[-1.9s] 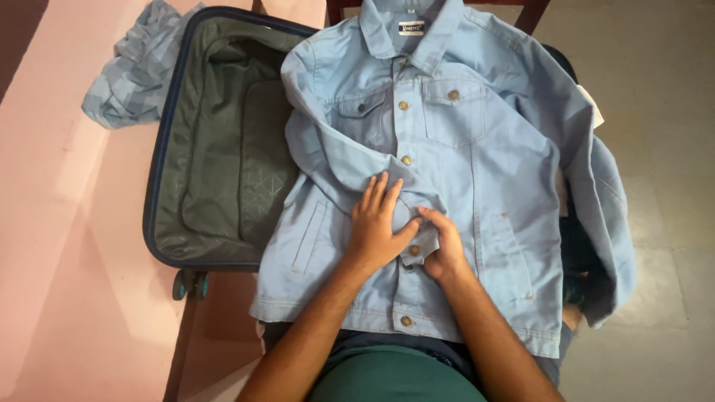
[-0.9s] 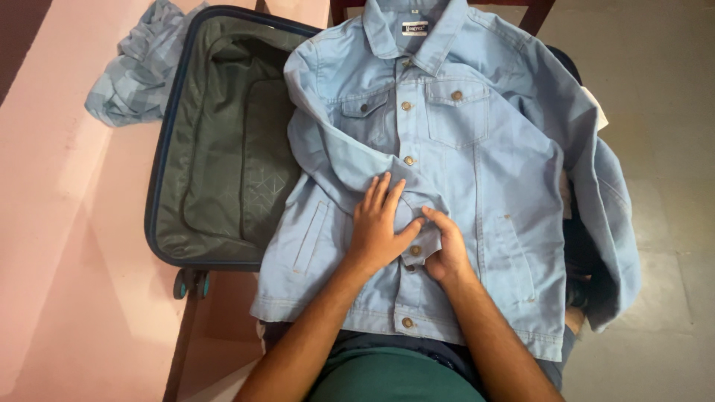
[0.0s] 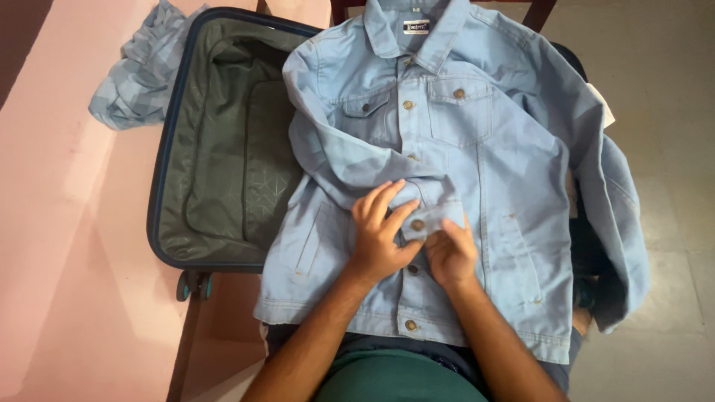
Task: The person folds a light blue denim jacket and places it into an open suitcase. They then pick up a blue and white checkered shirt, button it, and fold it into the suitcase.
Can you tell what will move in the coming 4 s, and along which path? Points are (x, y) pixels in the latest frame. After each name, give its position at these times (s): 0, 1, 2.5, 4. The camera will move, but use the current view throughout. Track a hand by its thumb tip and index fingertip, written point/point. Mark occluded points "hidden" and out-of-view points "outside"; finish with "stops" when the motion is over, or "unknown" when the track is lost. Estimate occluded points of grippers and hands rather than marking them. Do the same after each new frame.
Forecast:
left hand: (422, 236)/(416, 200) (416, 236)/(431, 230) (350, 46)/(350, 37) (316, 126)/(309, 131)
right hand: (449, 221)/(439, 199) (487, 231)/(485, 234) (497, 292)/(490, 260) (356, 74)/(355, 71)

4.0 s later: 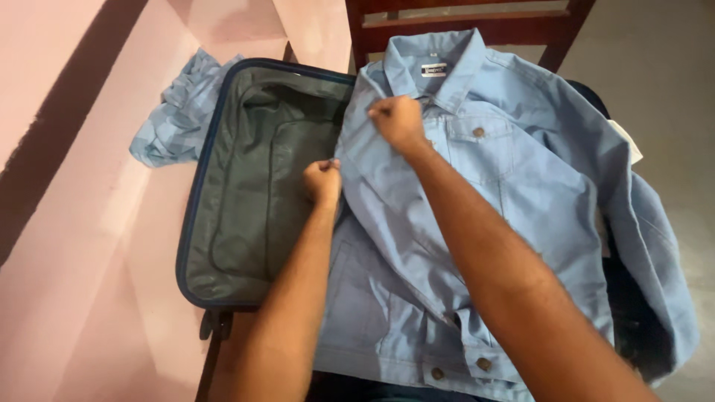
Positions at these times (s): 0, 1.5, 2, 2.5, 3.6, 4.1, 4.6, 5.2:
left hand: (336, 160)/(329, 165) (369, 188)/(355, 163) (357, 163)/(332, 147) (316, 140)/(311, 147) (388, 170)/(378, 147) (383, 173)/(371, 154) stops
right hand: (375, 112)/(373, 109) (367, 148)/(374, 116) (398, 200)/(414, 157) (463, 302)/(478, 269) (458, 357)/(485, 303) (435, 370)/(427, 307) (454, 380)/(433, 326) (435, 394)/(423, 343)

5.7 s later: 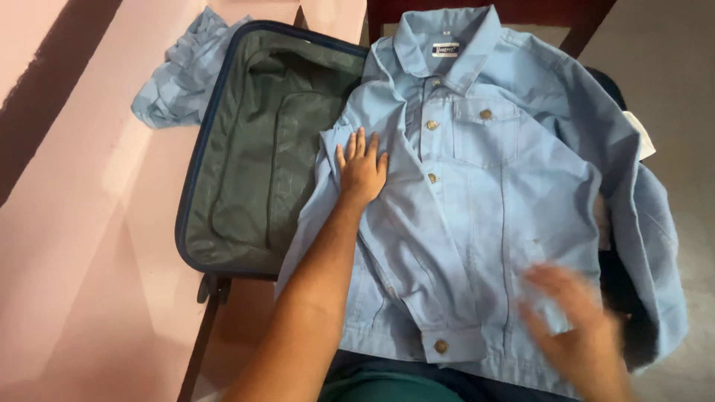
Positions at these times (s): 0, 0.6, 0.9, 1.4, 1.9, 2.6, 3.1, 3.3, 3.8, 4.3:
left hand: (385, 156)/(374, 135) (405, 157)/(388, 145) (405, 158)/(389, 145) (405, 159)/(389, 147) (404, 159)/(388, 147) (404, 160)/(388, 147) (493, 177)/(483, 178) (570, 217)/(546, 239) (532, 208)/(539, 215) (559, 276)/(560, 275)
right hand: (518, 307)/(526, 277) (643, 309)/(673, 304) (639, 316)/(674, 308) (681, 317)/(699, 306) (674, 318)/(665, 285) (579, 327)/(611, 288) (616, 347)/(623, 311) (587, 347)/(581, 313) (551, 358)/(544, 312) (533, 355)/(516, 325)

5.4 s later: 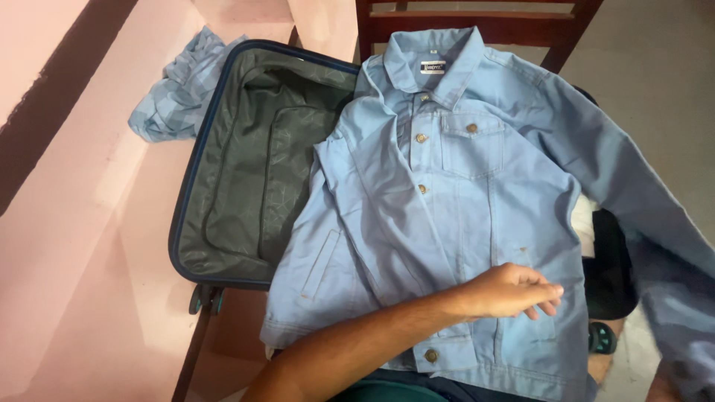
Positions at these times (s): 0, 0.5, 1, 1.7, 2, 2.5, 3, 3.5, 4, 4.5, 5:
light blue denim jacket: (450, 209) (448, 207) (448, 210) (443, 209) (444, 210) (442, 207) (443, 207) (441, 207) (442, 209) (442, 211) (435, 206)
left hand: (560, 287)/(557, 300) (552, 238)/(525, 226) (586, 164)/(553, 177) (556, 143)/(550, 147) (549, 118)/(545, 124) (543, 164)/(528, 179) (532, 384)/(525, 330) (480, 353)/(499, 334) (438, 326)/(443, 355) (477, 187)/(493, 202) (535, 127)/(511, 108)
right hand: (582, 353)/(573, 326) (554, 387)/(522, 355) (610, 251)/(624, 247) (610, 189)/(598, 206) (618, 199)/(607, 203) (593, 248)/(606, 252) (601, 294)/(594, 282) (578, 295)/(551, 280) (498, 323)/(491, 299) (462, 327)/(446, 315) (446, 328)/(445, 310)

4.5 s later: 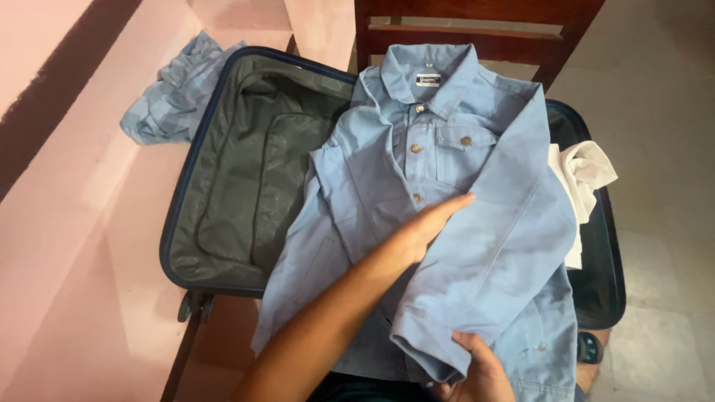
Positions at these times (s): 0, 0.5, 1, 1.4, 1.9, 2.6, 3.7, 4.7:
light blue denim jacket: (437, 219) (430, 215) (426, 212) (424, 213) (425, 213) (424, 212) (427, 212) (422, 208)
left hand: (471, 196)/(486, 212) (526, 141)/(503, 122) (510, 105)/(500, 92) (516, 119)/(508, 119) (487, 138)/(474, 97) (465, 135)/(456, 131) (424, 309)/(431, 264) (429, 298)/(416, 252)
right hand: (456, 334)/(439, 323) (439, 335)/(438, 317) (433, 335)/(428, 325) (424, 350)/(426, 329) (431, 355)/(433, 329) (422, 364)/(422, 340) (439, 297)/(443, 294) (436, 284)/(461, 255)

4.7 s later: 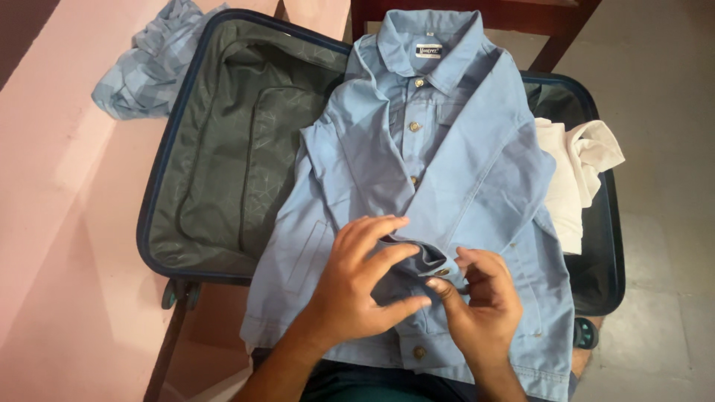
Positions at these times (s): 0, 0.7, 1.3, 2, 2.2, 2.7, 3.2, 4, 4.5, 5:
left hand: (425, 301)/(413, 252) (379, 304)/(369, 300) (429, 290)/(426, 255) (434, 307)/(429, 261) (434, 306)/(429, 262) (432, 306)/(406, 248) (431, 308)/(404, 245) (432, 307)/(406, 245) (431, 305)/(404, 245) (423, 308)/(403, 249)
right hand: (432, 282)/(460, 253) (400, 316)/(410, 315) (442, 269)/(442, 255) (511, 56)/(518, 45) (519, 68)/(531, 45) (434, 154)/(437, 114) (414, 150)/(430, 114) (382, 195)/(383, 157) (389, 186)/(397, 149) (392, 186)/(397, 153)

